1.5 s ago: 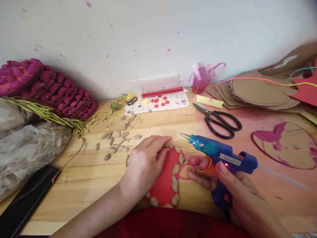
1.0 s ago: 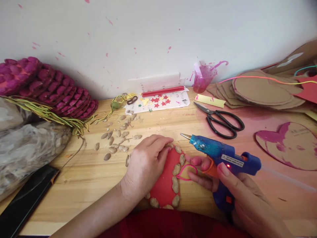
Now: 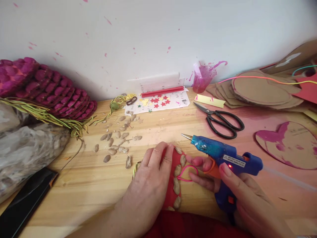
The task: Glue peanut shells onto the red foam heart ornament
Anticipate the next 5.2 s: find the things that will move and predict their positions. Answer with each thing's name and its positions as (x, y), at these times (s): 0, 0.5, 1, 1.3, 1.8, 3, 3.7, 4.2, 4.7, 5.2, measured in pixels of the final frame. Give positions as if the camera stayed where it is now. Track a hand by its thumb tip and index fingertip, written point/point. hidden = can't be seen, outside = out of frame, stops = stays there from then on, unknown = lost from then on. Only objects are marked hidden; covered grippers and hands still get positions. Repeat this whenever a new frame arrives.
red foam heart ornament: (170, 182) (172, 182) (172, 182) (172, 183) (172, 183) (175, 177) (176, 177) (174, 178) (173, 180) (173, 181)
left hand: (156, 172)/(174, 147) (160, 173)/(179, 149) (159, 171)/(178, 147) (159, 170)/(177, 147) (159, 169)/(175, 148) (165, 168)/(173, 147) (164, 167)/(173, 147) (164, 167)/(174, 147) (160, 168)/(174, 147) (161, 168)/(174, 147)
right hand: (216, 163)/(204, 164) (216, 164)/(204, 165) (217, 163)/(204, 163) (217, 163)/(204, 165) (217, 163)/(206, 165) (214, 168)/(213, 168) (214, 165)/(208, 168) (216, 165)/(204, 165) (216, 163)/(203, 163) (215, 164)/(204, 160)

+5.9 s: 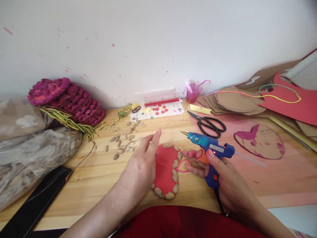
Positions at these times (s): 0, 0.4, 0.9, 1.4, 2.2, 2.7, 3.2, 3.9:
blue hot glue gun: (212, 147) (207, 144) (219, 162) (220, 161) (213, 151) stops
left hand: (152, 155)/(162, 133) (156, 187)/(151, 151) (150, 181)/(146, 144) (137, 177)/(137, 154) (134, 147)/(140, 145) (138, 141)/(143, 141) (138, 143)/(143, 144) (137, 144)/(143, 144)
right hand: (206, 149)/(199, 153) (201, 147)/(193, 147) (210, 167)/(204, 161) (210, 166)/(205, 163) (203, 155)/(201, 158) stops

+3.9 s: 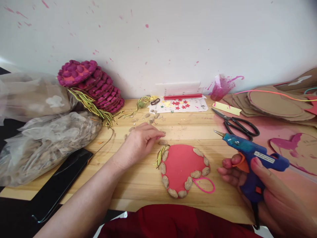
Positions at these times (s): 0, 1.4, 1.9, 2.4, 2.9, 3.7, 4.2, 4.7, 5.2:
blue hot glue gun: (255, 153) (255, 153) (254, 153) (255, 158) (239, 174) (228, 178) (227, 177) stops
peanut shell: hidden (162, 138) (160, 131) (164, 135) (169, 144) (169, 148) stops
left hand: (160, 137)/(164, 138) (163, 138)/(164, 138) (160, 132)/(159, 130) (164, 136)/(163, 133) (168, 146)/(167, 141) (169, 150)/(169, 144) stops
right hand: (243, 158)/(238, 162) (244, 160)/(236, 161) (241, 163)/(239, 162) (240, 161)/(232, 164) (224, 183)/(211, 194) (214, 187)/(203, 210) (213, 186)/(202, 209) (214, 184)/(202, 204) (214, 184)/(202, 202)

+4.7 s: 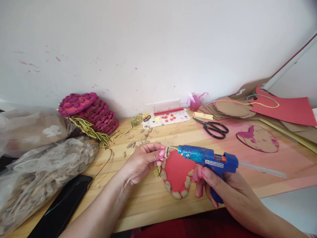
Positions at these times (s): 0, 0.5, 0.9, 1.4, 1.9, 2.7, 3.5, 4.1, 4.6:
blue hot glue gun: (209, 161) (209, 160) (209, 160) (208, 161) (207, 161) (207, 170) (207, 170) (208, 169) (208, 167)
right hand: (201, 168)/(198, 189) (201, 168)/(198, 188) (200, 168)/(197, 187) (200, 169)/(197, 188) (200, 170)/(197, 190) (198, 179)/(197, 196) (199, 180)/(199, 200) (199, 179)/(199, 197) (199, 177)/(200, 196)

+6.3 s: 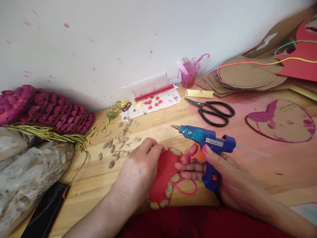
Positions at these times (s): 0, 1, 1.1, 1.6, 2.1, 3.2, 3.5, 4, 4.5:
red foam heart ornament: (164, 176) (164, 178) (164, 178) (165, 177) (168, 175) (172, 171) stops
left hand: (157, 152)/(163, 151) (159, 152)/(162, 151) (159, 152)/(163, 151) (157, 153)/(164, 150) (149, 170)/(165, 149) (156, 174)/(169, 152) stops

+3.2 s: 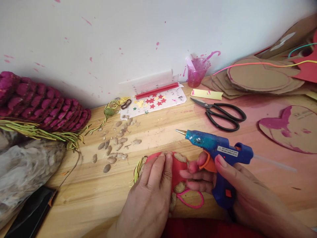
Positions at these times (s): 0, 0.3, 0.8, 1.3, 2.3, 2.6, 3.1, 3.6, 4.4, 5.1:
blue hot glue gun: (221, 149) (221, 150) (221, 150) (222, 150) (217, 149) (217, 149) (217, 154) (219, 156) (218, 157) (221, 156)
red foam heart ornament: (173, 177) (174, 178) (174, 178) (174, 178) (174, 172) stops
left hand: (158, 183)/(174, 158) (158, 184)/(174, 158) (156, 185)/(174, 158) (155, 183)/(172, 157) (172, 183)/(171, 162) (173, 183)/(170, 166) (169, 182)/(171, 163) (167, 181)/(170, 165) (169, 180)/(169, 167) (169, 182)/(171, 162)
right hand: (212, 155)/(201, 161) (213, 156)/(203, 162) (213, 157)/(204, 164) (213, 155)/(204, 164) (201, 174)/(201, 150) (207, 160)/(202, 157) (208, 163)/(202, 168) (208, 165)/(202, 163) (209, 170)/(203, 169) (211, 167)/(205, 168)

